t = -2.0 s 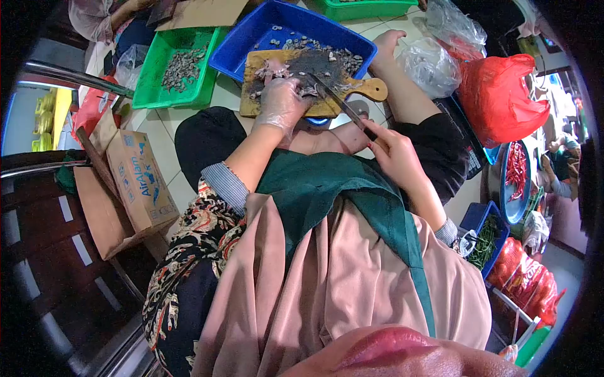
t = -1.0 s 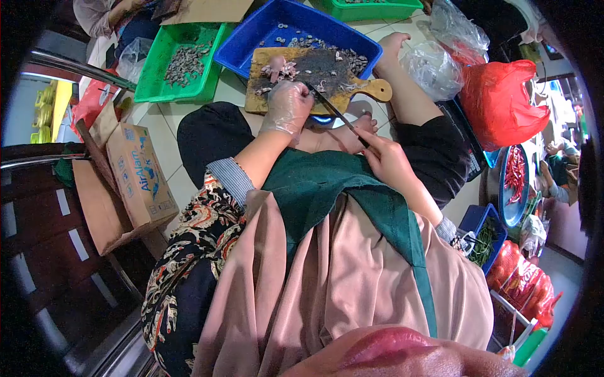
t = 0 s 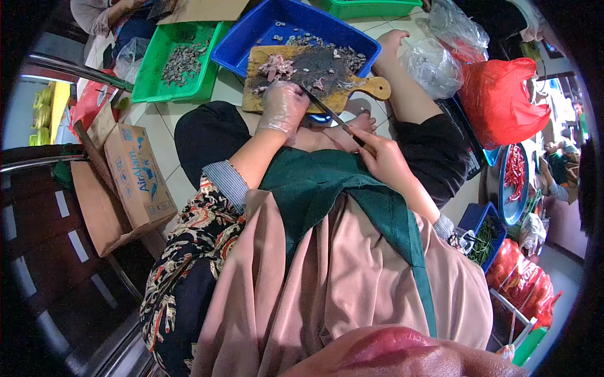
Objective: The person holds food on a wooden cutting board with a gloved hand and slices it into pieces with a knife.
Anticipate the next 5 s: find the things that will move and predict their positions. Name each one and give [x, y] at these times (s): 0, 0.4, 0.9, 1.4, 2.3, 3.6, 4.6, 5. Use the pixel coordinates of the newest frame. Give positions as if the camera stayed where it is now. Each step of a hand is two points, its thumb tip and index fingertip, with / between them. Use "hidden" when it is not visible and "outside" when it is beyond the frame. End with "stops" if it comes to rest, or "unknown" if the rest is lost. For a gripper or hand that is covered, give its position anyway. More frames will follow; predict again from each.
long kitchen knife: [337, 119] [340, 119] [389, 96] [392, 89] [376, 91] [352, 115] [354, 110] [352, 95]
handful of sliced squid: [312, 86] [314, 85] [321, 72] [345, 49] hidden hidden hidden hidden
small pink squid piece: hidden hidden hidden hidden [283, 66] [315, 83] [308, 85] [308, 85]
left hand: [305, 96]/[300, 93] [302, 97]/[296, 96] [324, 79]/[317, 65] [349, 41]/[338, 28] [285, 71]/[279, 70] [321, 87]/[313, 83] [308, 91]/[300, 87] [308, 91]/[300, 88]
right hand: [362, 152]/[352, 127] [366, 152]/[358, 127] [396, 134]/[399, 110] [396, 129]/[402, 106] [387, 131]/[390, 109] [374, 154]/[368, 130] [383, 148]/[371, 122] [382, 129]/[370, 106]

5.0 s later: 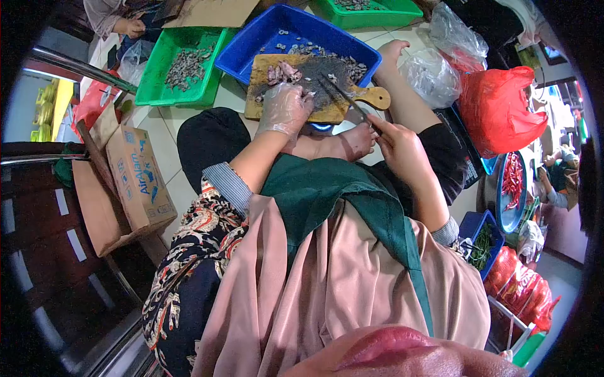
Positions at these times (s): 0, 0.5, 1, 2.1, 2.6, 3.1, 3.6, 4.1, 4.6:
long kitchen knife: [353, 105] [355, 110] [343, 124] [357, 120] [365, 119] [345, 125] [347, 124] [341, 124] [342, 128]
right hand: [381, 139]/[370, 115] [382, 146]/[370, 122] [370, 159]/[360, 137] [381, 161]/[373, 135] [388, 162]/[383, 136] [370, 164]/[362, 140] [372, 166]/[364, 142] [364, 158]/[355, 132] [368, 168]/[361, 144]

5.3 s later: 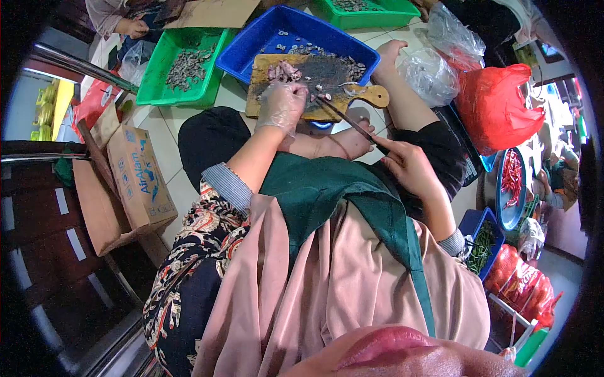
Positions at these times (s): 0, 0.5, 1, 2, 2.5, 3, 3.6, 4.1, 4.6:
long kitchen knife: [351, 123] [347, 92] [352, 88] [347, 99] [340, 117] [338, 117] [338, 116] [346, 97] [331, 114]
small pink squid piece: [320, 94] [325, 65] hidden hidden hidden hidden hidden hidden hidden
small pink squid piece: hidden [267, 94] [267, 94] [304, 90] [305, 90] [304, 89] hidden hidden hidden
left hand: [305, 90]/[302, 90] [255, 79]/[251, 79] [255, 78]/[251, 77] [304, 93]/[298, 90] [302, 93]/[298, 90] [303, 94]/[300, 91] [264, 81]/[260, 79] [282, 88]/[279, 82] [283, 82]/[283, 75]
right hand: [387, 160]/[375, 135] [389, 122]/[373, 100] [389, 113]/[374, 91] [378, 137]/[371, 114] [369, 153]/[362, 130] [365, 148]/[356, 127] [370, 145]/[357, 124] [376, 133]/[368, 111] [370, 148]/[358, 126]

